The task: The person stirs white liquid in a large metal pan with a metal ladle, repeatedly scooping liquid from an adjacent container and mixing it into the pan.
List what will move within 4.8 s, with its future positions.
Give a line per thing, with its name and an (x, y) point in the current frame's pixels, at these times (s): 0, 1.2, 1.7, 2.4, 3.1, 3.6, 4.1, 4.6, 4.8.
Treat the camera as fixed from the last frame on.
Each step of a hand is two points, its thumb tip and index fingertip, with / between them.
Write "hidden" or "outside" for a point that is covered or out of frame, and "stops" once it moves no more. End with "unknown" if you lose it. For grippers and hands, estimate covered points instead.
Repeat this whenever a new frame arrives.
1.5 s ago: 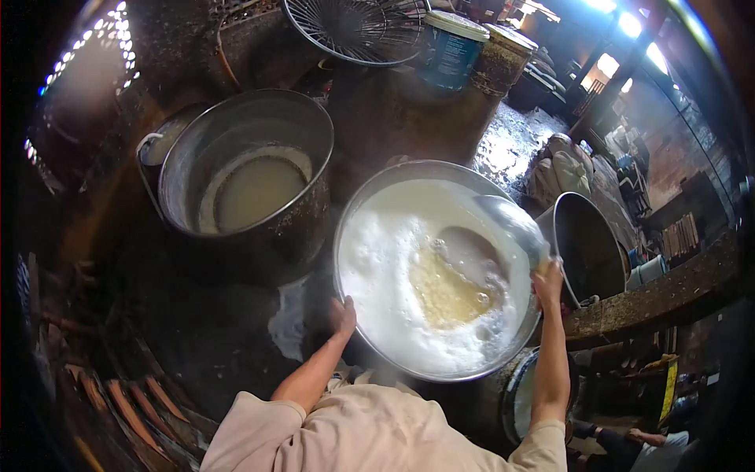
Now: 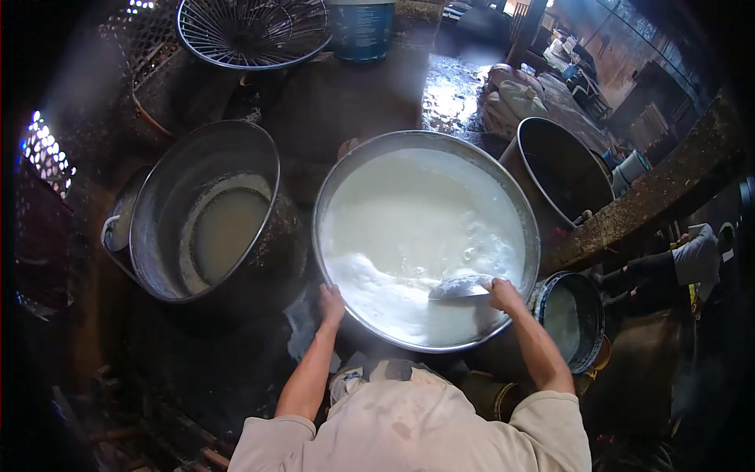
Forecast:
metal ladle with wooden handle: (462, 288) (447, 264) (390, 282) (371, 219) (450, 294) (509, 246) (464, 252) (411, 280) (391, 281)
right hand: (494, 294)/(494, 289) (476, 286)/(477, 281) (425, 314)/(427, 303) (401, 232)/(403, 226) (475, 304)/(479, 301) (546, 271)/(543, 256) (495, 271)/(496, 265) (440, 309)/(442, 300) (425, 315)/(427, 304)

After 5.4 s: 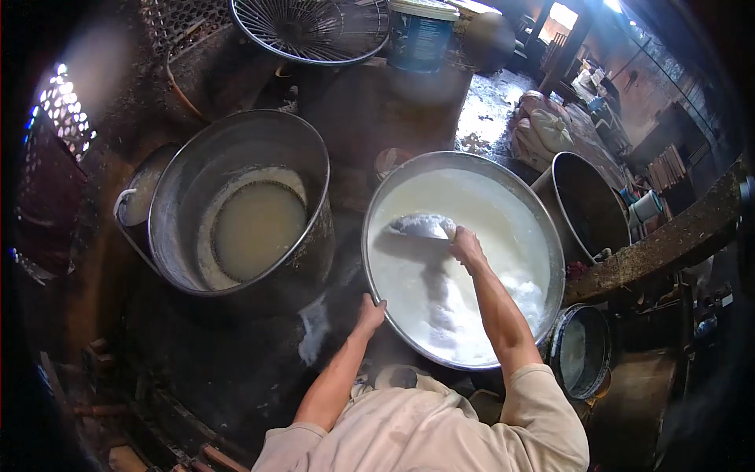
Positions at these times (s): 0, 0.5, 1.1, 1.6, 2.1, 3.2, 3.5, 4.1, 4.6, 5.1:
metal ladle with wooden handle: (425, 227) (455, 291) (526, 316) (526, 262) (470, 292) (432, 246) (450, 288) (516, 324) (548, 256) (484, 289)
right hand: (454, 247)/(456, 236) (480, 301)/(483, 299) (560, 330)/(558, 318) (550, 283)/(551, 275) (494, 318)/(496, 312) (463, 262)/(464, 259) (480, 302)/(481, 299) (551, 337)/(549, 328) (566, 286)/(571, 275) (510, 312)/(511, 306)

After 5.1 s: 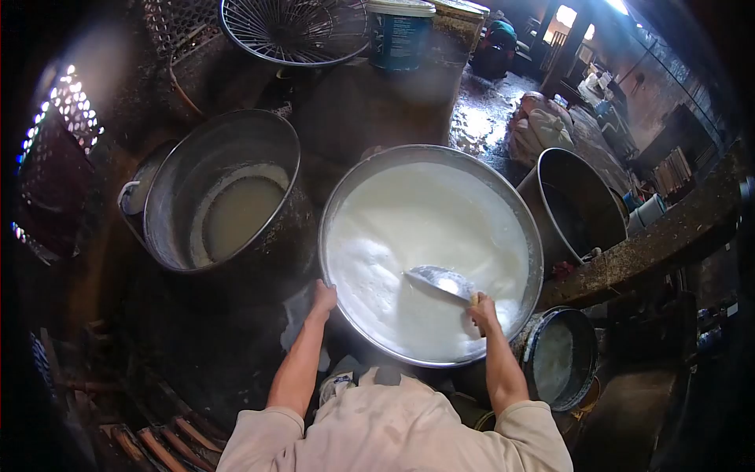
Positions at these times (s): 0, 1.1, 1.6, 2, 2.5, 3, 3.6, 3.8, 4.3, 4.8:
metal ladle with wooden handle: (444, 282) (369, 203) (402, 271) (441, 312) (503, 295) (473, 266) (398, 292) (381, 290) (374, 201) (399, 270)
right hand: (471, 308)/(473, 302) (405, 226)/(409, 212) (433, 283)/(434, 278) (466, 326)/(468, 324) (546, 317)/(544, 299) (499, 289)/(501, 285) (422, 326)/(427, 316) (409, 328)/(414, 317) (411, 222)/(414, 208) (432, 283)/(433, 281)

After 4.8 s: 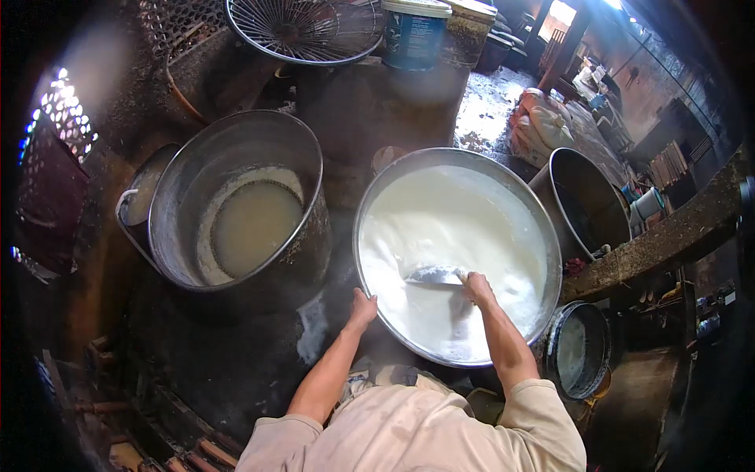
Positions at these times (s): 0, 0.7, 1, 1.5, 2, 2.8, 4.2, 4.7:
metal ladle with wooden handle: (435, 276) (512, 320) (542, 262) (482, 284) (434, 304) (420, 232) (539, 251) (483, 284)
left hand: (375, 296)/(359, 291) (372, 297)/(355, 291) (372, 296)/(357, 292) (373, 296)/(356, 291) (376, 296)/(359, 292) (375, 298)/(362, 294) (379, 308)/(364, 306) (378, 308)/(361, 304)
right hand: (468, 287)/(468, 285) (549, 335)/(546, 320) (564, 291)/(567, 275) (509, 308)/(509, 301) (461, 335)/(463, 323) (453, 248)/(453, 242) (563, 279)/(564, 269) (511, 308)/(510, 301)

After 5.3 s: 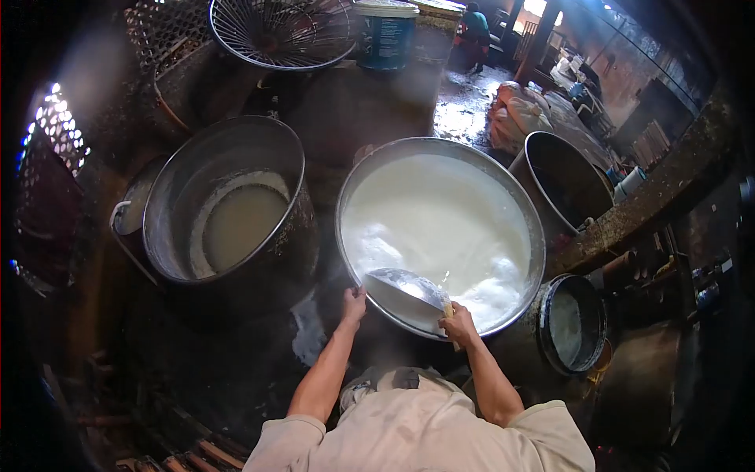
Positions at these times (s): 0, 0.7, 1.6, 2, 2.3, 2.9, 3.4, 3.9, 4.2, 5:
metal ladle with wooden handle: (409, 288) (368, 291) (588, 311) (563, 322) (550, 324) (555, 321) (585, 310) (537, 272) (470, 252) (498, 239)
left hand: (364, 288)/(357, 288) (327, 352)/(330, 352) (389, 312)/(376, 307) (396, 334)/(386, 328) (408, 334)/(397, 327) (413, 334)/(397, 328) (395, 314)/(388, 321) (365, 288)/(359, 297) stops
right hand: (442, 321)/(443, 310) (415, 357)/(415, 329) (591, 344)/(597, 343) (556, 346)/(561, 348) (535, 341)/(533, 348) (542, 347)/(540, 348) (587, 351)/(588, 350) (546, 324)/(549, 322) (478, 305)/(478, 305) (502, 281)/(505, 283)

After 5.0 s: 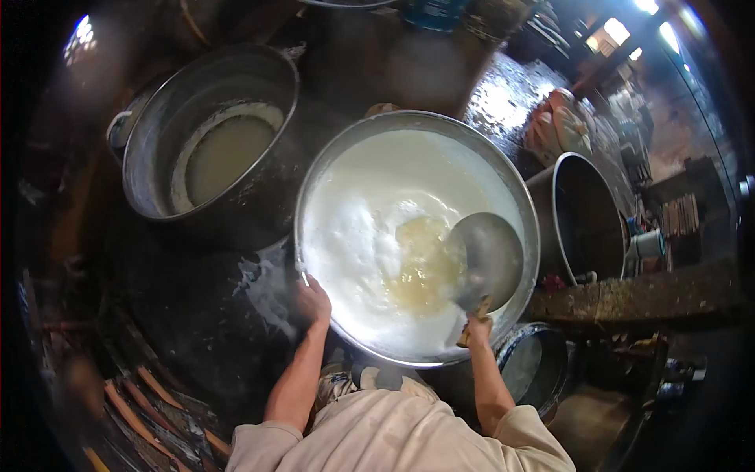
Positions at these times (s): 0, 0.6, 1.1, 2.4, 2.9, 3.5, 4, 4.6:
metal ladle with wooden handle: (484, 264) (544, 368) (504, 358) (532, 358) (432, 273) (414, 261) (544, 288) (518, 367)
left hand: (309, 276)/(304, 281) (331, 313)/(322, 318) (340, 330)/(326, 330) (312, 282)/(309, 284) (309, 271)/(302, 279) (309, 272)/(306, 281) (310, 272)/(302, 278) (349, 332)/(331, 334)
right hand: (469, 313)/(471, 316) (545, 400)/(547, 402) (481, 377)/(477, 379) (519, 411)/(521, 411) (416, 336)/(417, 337) (399, 310)/(399, 310) (525, 338)/(527, 344) (522, 394)/(526, 396)

